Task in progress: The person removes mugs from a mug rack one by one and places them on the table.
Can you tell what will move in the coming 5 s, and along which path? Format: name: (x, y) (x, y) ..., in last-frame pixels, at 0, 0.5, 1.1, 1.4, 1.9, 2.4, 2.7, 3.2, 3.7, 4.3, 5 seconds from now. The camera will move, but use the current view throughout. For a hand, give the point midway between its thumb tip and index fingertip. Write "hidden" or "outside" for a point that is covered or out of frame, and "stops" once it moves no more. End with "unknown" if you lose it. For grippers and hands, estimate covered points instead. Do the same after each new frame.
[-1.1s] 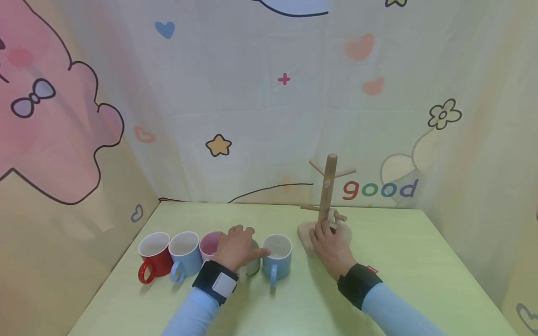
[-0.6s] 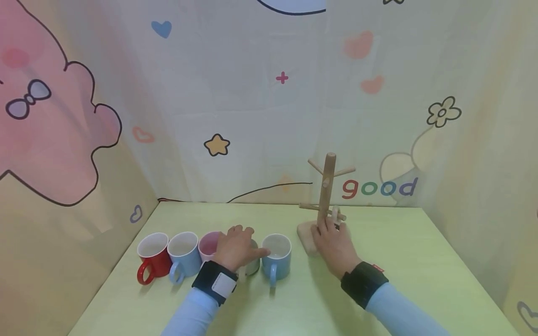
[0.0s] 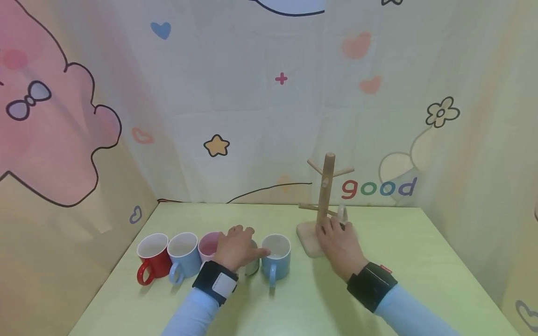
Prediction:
beige ceramic mug: (340, 233) (345, 234) (343, 240) (342, 249) (330, 261) (321, 273) (314, 280) (303, 290) (295, 302) (296, 298) (308, 273)
left hand: (265, 238) (266, 237) (266, 236) (267, 236) (270, 236) (277, 237) (283, 240) (294, 250) (296, 264) (292, 259) (290, 253)
right hand: (325, 231) (331, 233) (329, 240) (331, 248) (320, 263) (314, 270) (310, 274) (301, 285) (292, 298) (300, 283) (324, 256)

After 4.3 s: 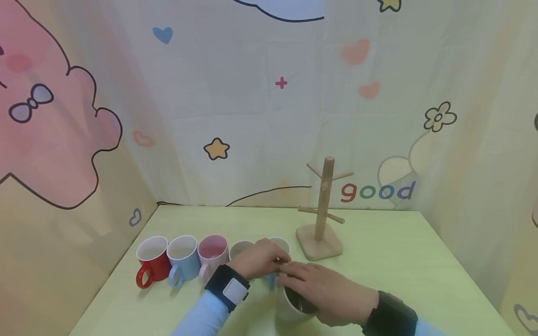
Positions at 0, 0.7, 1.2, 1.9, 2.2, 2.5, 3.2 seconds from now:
beige ceramic mug: (296, 301) (308, 276) (312, 264) (317, 253) (314, 254) stops
left hand: (291, 262) (289, 256) (294, 254) (307, 255) (308, 260) (308, 265) (312, 268)
right hand: (299, 286) (324, 259) (336, 250) unknown

